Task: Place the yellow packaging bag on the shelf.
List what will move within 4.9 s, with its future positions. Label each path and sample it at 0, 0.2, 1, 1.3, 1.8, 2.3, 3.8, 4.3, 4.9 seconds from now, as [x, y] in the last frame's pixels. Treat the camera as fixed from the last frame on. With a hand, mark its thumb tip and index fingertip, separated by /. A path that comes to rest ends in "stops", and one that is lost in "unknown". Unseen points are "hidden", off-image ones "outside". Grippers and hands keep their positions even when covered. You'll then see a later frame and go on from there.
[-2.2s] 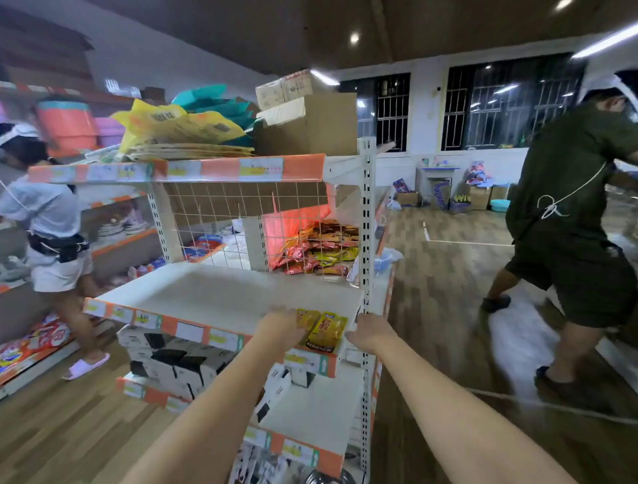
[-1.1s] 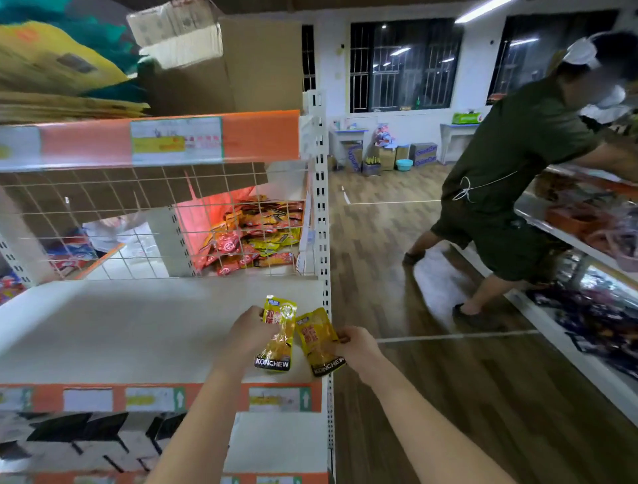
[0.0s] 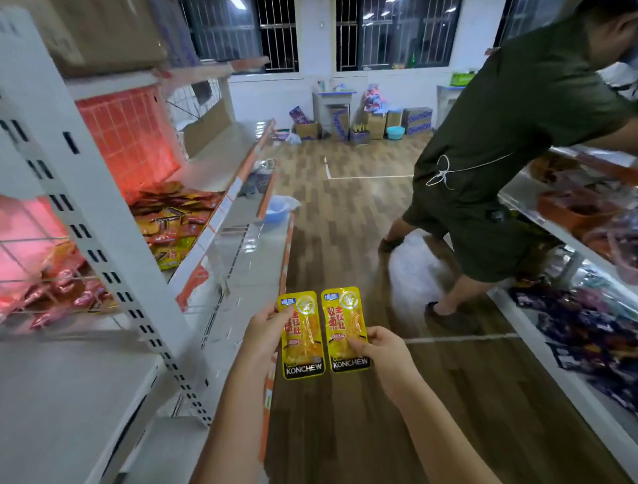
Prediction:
yellow snack packet: [301, 334] [306, 295] [315, 194] [314, 172] [305, 149] [305, 132] [247, 115] [242, 117] [235, 116]
yellow snack packet: [345, 328] [343, 290] [335, 193] [333, 172] [319, 147] [317, 131] [252, 112] [245, 119] [244, 121]
left hand: [292, 307]/[297, 308] [299, 275]/[302, 276] [311, 185]/[312, 184] [309, 164]/[311, 164] [302, 143]/[303, 144] [301, 128]/[302, 128] [238, 117]/[241, 115] [235, 121]/[237, 118] [232, 123]/[233, 122]
right hand: [347, 341]/[351, 338] [343, 304]/[349, 302] [336, 203]/[341, 201] [333, 180]/[337, 179] [320, 154]/[323, 152] [317, 138]/[318, 136] [254, 116]/[254, 114] [248, 121]/[246, 123] [244, 121]/[244, 124]

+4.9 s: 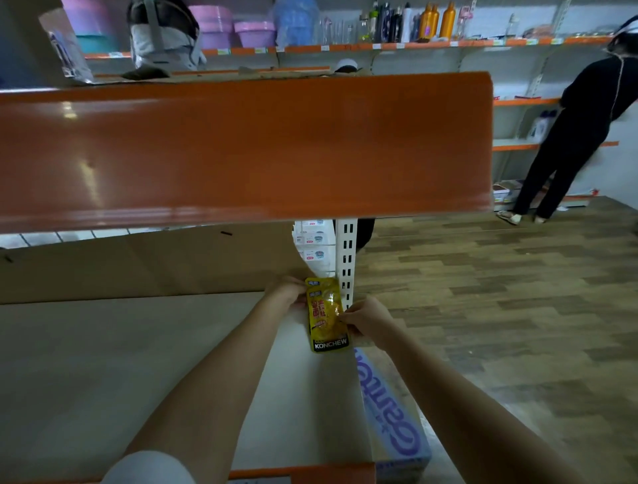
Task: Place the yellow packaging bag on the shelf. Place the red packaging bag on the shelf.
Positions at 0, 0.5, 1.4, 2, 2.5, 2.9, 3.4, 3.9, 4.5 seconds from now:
left hand: [309, 290]/[312, 289] [309, 288]/[310, 287] [194, 319]/[189, 304] outside outside outside outside outside outside
right hand: [341, 316]/[342, 322] [338, 318]/[342, 321] [223, 329]/[212, 308] outside outside outside outside outside outside

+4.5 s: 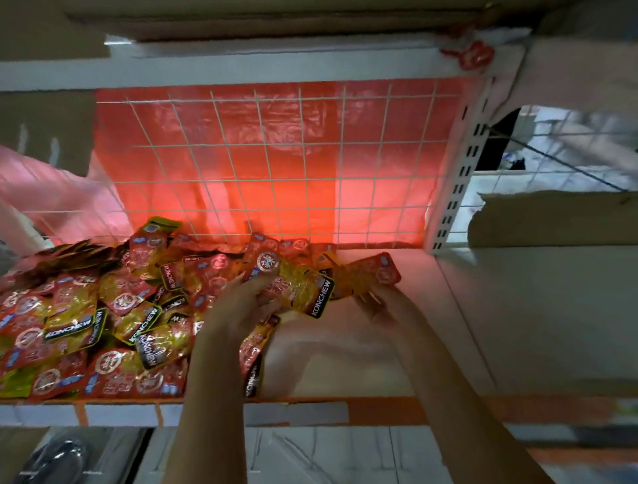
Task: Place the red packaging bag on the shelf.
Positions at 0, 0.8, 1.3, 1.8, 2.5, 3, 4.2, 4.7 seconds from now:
red snack packet: [291, 283] [447, 276] [447, 268] [443, 261] [448, 258] stops
red snack packet: [364, 276] [503, 287] [473, 297] [466, 292] [464, 284] stops
red snack packet: hidden [273, 269] [273, 269] [273, 269] [273, 269] hidden [282, 275] [294, 286]
red snack packet: hidden [332, 261] [332, 261] [332, 261] [332, 261] [332, 261] [327, 265] [340, 273]
left hand: [279, 274]/[279, 273] [440, 259]/[437, 255] [444, 255]/[432, 253] [434, 256]/[423, 254] [406, 249]/[393, 245] [300, 271]/[284, 270] [295, 289]/[259, 271] [309, 287]/[290, 281]
right hand: [365, 282]/[368, 275] [506, 285]/[503, 280] [476, 291]/[469, 285] [463, 284]/[462, 277] [461, 252]/[464, 245] [354, 273]/[348, 263] [323, 280]/[323, 265] [328, 281]/[320, 266]

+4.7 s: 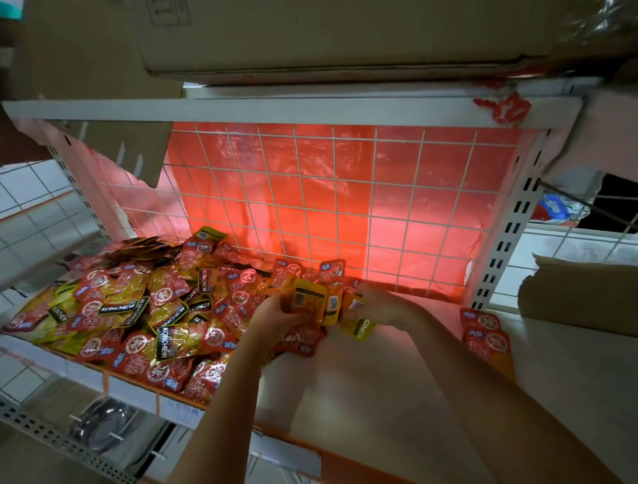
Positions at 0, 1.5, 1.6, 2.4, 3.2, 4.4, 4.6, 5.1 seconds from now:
red snack packet: [304, 314] [386, 345] [381, 341] [377, 347] [385, 336] [405, 343] [450, 371] [487, 389]
red snack packet: [355, 311] [445, 357] [444, 356] [437, 350] [445, 353] [475, 379] [511, 417] [560, 450]
left hand: [318, 319]/[304, 308] [388, 335]/[392, 337] [396, 330]/[396, 338] [379, 343]/[391, 330] [384, 354]/[376, 331] [394, 320]/[399, 316] [430, 333]/[441, 340] [485, 346]/[476, 337]
right hand: [341, 317]/[338, 300] [433, 378]/[436, 347] [432, 377]/[435, 347] [426, 357]/[430, 336] [419, 348]/[433, 341] [476, 378]/[464, 364] [511, 423]/[498, 407] [561, 450]/[559, 425]

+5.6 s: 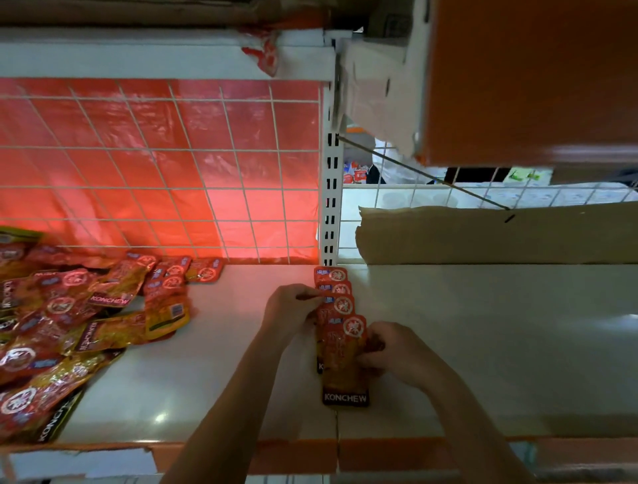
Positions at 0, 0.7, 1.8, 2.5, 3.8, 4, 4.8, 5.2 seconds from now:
red snack packet: [345, 360] [341, 364] [327, 367] stops
red snack packet: [113, 332] [113, 332] [121, 332] [156, 292] [233, 293] [256, 290] [289, 272] [294, 263]
red snack packet: [166, 307] [166, 307] [165, 310] [195, 281] [257, 311] [271, 320] [288, 302] [285, 293]
left hand: [324, 296]/[322, 295] [306, 293]/[303, 285] [122, 322]/[124, 307] [159, 303]/[154, 293] [223, 279]/[230, 277] [249, 274]/[249, 270] [285, 269]/[280, 274] [284, 270]/[281, 271]
right hand: [355, 357]/[358, 346] [353, 355]/[364, 350] [150, 316]/[186, 282] [204, 287]/[208, 277] [285, 325]/[273, 311] [287, 334]/[291, 304] [309, 294]/[314, 291] [300, 289]/[311, 286]

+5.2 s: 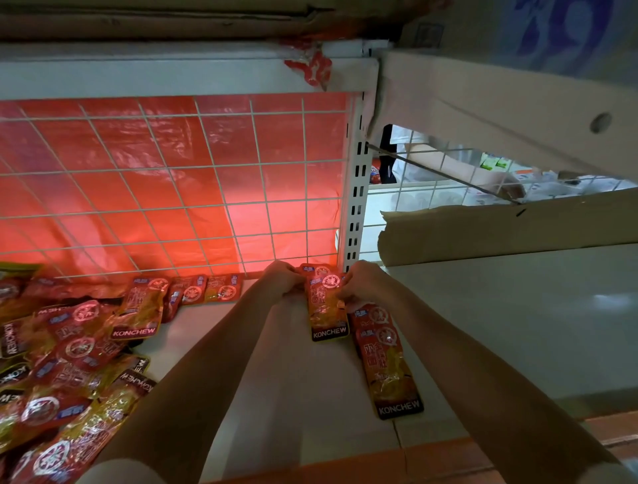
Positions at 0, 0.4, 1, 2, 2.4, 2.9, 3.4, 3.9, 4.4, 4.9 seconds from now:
red snack packet: [140, 308] [140, 308] [140, 308] [137, 310] [152, 325] [197, 350] [228, 355] [308, 342] [328, 303] [328, 300]
red snack packet: [223, 288] [223, 288] hidden [215, 278] [240, 286] [263, 348] [299, 356] [362, 351] [341, 361] [336, 351]
left hand: [308, 281]/[302, 281] [307, 281]/[303, 283] [234, 279]/[232, 283] [146, 295]/[122, 291] [150, 303]/[149, 300] [179, 321]/[187, 315] [213, 322]/[218, 321] [293, 310]/[300, 314] [318, 300]/[313, 294] [321, 300]/[314, 291]
right hand: [331, 299]/[338, 294] [335, 298]/[340, 289] [278, 291]/[286, 279] [210, 281]/[221, 276] [260, 262]/[256, 266] [266, 327]/[260, 324] [297, 365]/[292, 348] [368, 353]/[362, 344] [353, 346]/[354, 337] [346, 325]/[349, 317]

